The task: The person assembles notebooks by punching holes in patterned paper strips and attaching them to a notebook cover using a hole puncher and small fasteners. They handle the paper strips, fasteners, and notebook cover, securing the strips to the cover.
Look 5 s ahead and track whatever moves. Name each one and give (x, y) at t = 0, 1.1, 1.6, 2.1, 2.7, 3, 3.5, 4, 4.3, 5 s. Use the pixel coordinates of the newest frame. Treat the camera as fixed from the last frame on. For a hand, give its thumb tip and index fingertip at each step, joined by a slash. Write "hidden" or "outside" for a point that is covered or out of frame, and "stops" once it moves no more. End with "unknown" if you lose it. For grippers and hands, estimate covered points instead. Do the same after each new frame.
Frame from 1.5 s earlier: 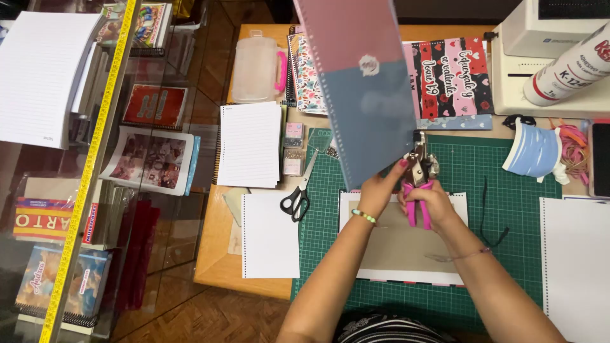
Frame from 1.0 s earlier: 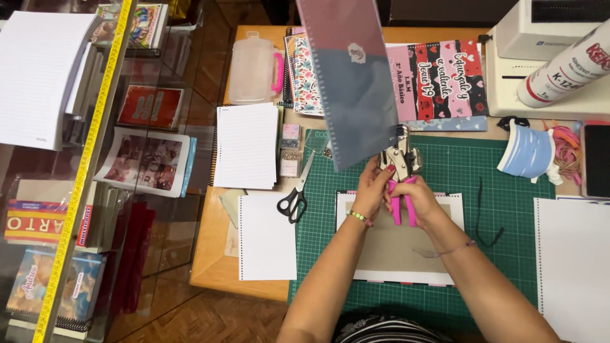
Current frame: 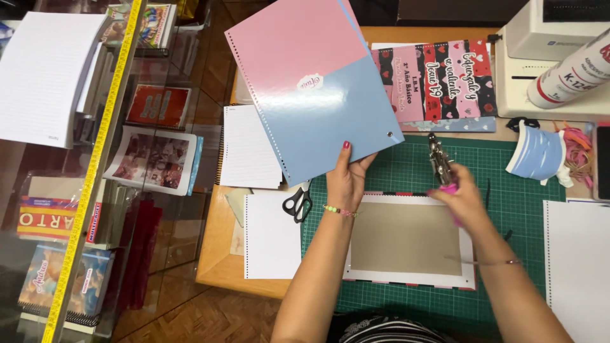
pink and blue notebook cover: (313, 84) (363, 103) (338, 102) (375, 115) (398, 114) (383, 137) (375, 144) (374, 148) (369, 142) (322, 168)
pink-handled punch pliers: (444, 176) (505, 195) stops
left hand: (346, 143)/(342, 130) (369, 180)/(363, 165) (354, 173)/(344, 164) (367, 176)/(360, 167) (320, 149)/(308, 132) (345, 162)/(344, 161) (339, 161)/(338, 161) (340, 163)/(338, 162) (329, 156)/(333, 161) (331, 124)/(351, 121)
right hand: (428, 194)/(446, 170) (452, 179)/(449, 173) (430, 175)/(434, 180) (459, 168)/(447, 147) (468, 119)/(473, 112) (444, 135)/(443, 136) (433, 164)/(431, 164) (432, 168)/(429, 165) (421, 189)/(417, 167) (346, 246)/(334, 227)

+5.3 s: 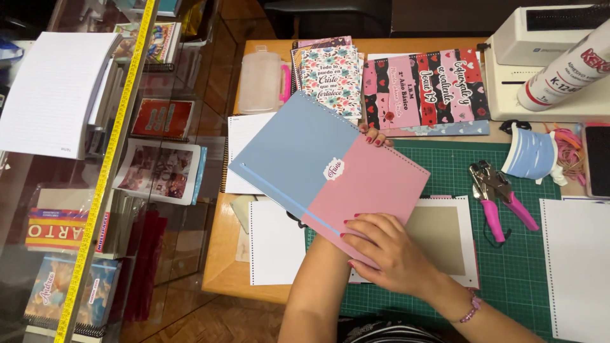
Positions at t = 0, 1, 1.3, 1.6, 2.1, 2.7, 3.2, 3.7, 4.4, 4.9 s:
pink and blue notebook cover: (330, 174) (336, 175) (335, 176) (359, 160) (433, 177) (477, 201) (482, 210) (468, 154) hidden hidden
heart-patterned cover with lettering: (425, 90) (425, 90) (425, 90) (425, 90) (425, 90) (431, 87) (435, 88) (448, 72) (436, 95) (439, 98)
left hand: (349, 134)/(368, 124) (377, 125)/(377, 123) (352, 148)/(368, 136) (336, 145)/(344, 148) (371, 154)/(369, 140) (414, 140)/(420, 110) (417, 123)/(430, 112) (411, 87)/(428, 76) (420, 129)/(427, 124) (423, 126)/(433, 119)
right hand: (350, 257)/(345, 238) (348, 273)/(343, 257) (350, 269)/(338, 244) (381, 235)/(380, 207) (457, 203)/(461, 192) (494, 237)/(503, 227) (497, 244)/(502, 240) (469, 190)/(488, 174) (425, 126)/(425, 123) (456, 147)/(457, 140)

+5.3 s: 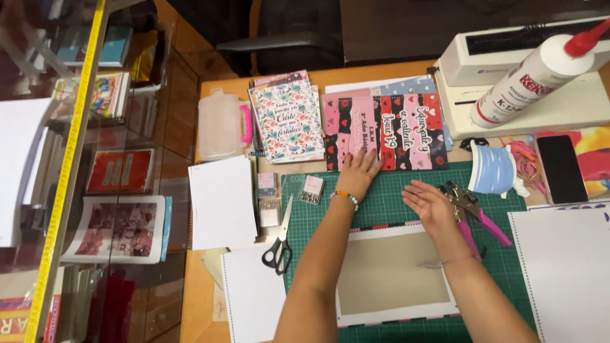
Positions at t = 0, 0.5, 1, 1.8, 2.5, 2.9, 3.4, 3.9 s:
white-bordered cardboard cover with patterned edges: (393, 273) (393, 278) (396, 277) (373, 245) (380, 249) stops
black elastic strip: (482, 252) (482, 252) (482, 252) hidden hidden hidden (420, 268) (400, 265)
left hand: (370, 173)/(382, 161) (383, 288)/(372, 245) (384, 311)/(373, 259) (371, 281)/(365, 245) (382, 291)/(378, 258) (384, 293)/(378, 260) (410, 276)/(416, 250) (400, 275)/(404, 271)
right hand: (418, 196)/(413, 181) (392, 250)/(381, 225) (393, 235)/(400, 219) (376, 197)/(378, 196) (459, 228)/(470, 221) (456, 250)/(467, 246) (420, 279)/(413, 273) (415, 273)/(414, 274)

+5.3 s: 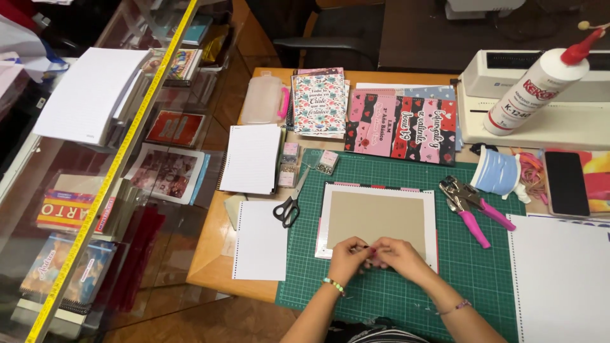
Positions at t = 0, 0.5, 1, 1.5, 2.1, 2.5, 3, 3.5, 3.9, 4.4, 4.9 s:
black elastic strip: (370, 253) (374, 250) (363, 237) (375, 246) stops
small clear box of black eyelets: (290, 152) (290, 152) (290, 152) (290, 152) (290, 152) (290, 152) (290, 152) (290, 152) (325, 164) (367, 184) (384, 189)
left hand: (373, 250)/(368, 251) (373, 249)/(379, 256) (343, 234)/(342, 236) (322, 197)/(310, 183) (323, 173)/(326, 156) (331, 183)/(335, 164) (315, 187)/(316, 169) (308, 198)/(302, 175) (317, 180)/(308, 159) (367, 195)/(364, 173) (385, 197)/(380, 179)
right hand: (376, 254)/(369, 253) (378, 251)/(370, 250) (379, 237)/(379, 236) (347, 196)/(353, 175) (330, 184)/(335, 151) (349, 176)/(340, 161) (317, 165)/(313, 157) (293, 163)/(293, 142) (329, 165)/(337, 157) (370, 193)/(373, 174) (388, 198)/(389, 181)

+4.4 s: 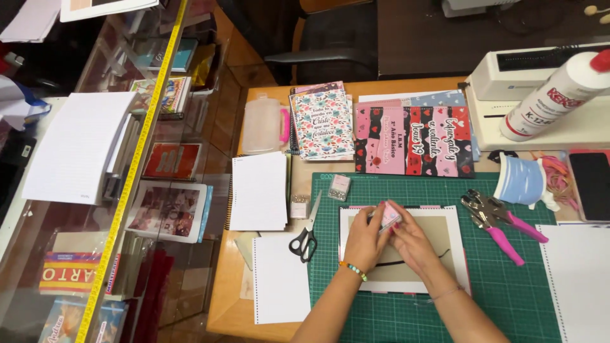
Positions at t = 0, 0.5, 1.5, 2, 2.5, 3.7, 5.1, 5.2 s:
small clear box of black eyelets: (389, 216) (407, 219) (413, 210) (409, 199) (403, 196) (402, 192) (395, 191) (395, 192)
left hand: (391, 229)/(384, 205) (410, 230)/(403, 209) (416, 221)/(411, 198) (415, 209)/(410, 186) (400, 181)/(400, 178) (398, 197)/(389, 179) (384, 197)/(385, 191) (385, 196)/(384, 188)
right hand: (392, 224)/(392, 201) (412, 226)/(409, 206) (419, 216)/(415, 197) (412, 207)/(414, 188) (406, 208)/(411, 186) (406, 202)/(410, 191) (401, 196)/(396, 187) (401, 198)/(397, 189)

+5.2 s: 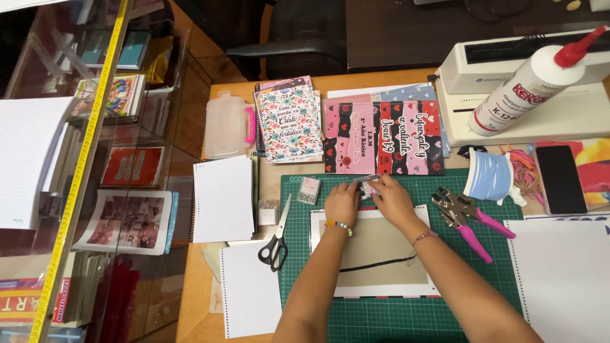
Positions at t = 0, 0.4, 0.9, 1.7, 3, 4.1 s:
black elastic strip: (377, 264) (377, 264) (377, 264) (377, 264) (377, 264) (364, 272)
left hand: (357, 193)/(356, 185) (357, 194)/(358, 187) (357, 190)/(359, 186) (360, 188)/(361, 190) (374, 272)/(378, 282) (355, 278)/(351, 268)
right hand: (373, 195)/(368, 186) (376, 195)/(371, 184) (376, 203)/(373, 174) (375, 202)/(373, 174) (380, 271)/(375, 269) (368, 267)/(366, 269)

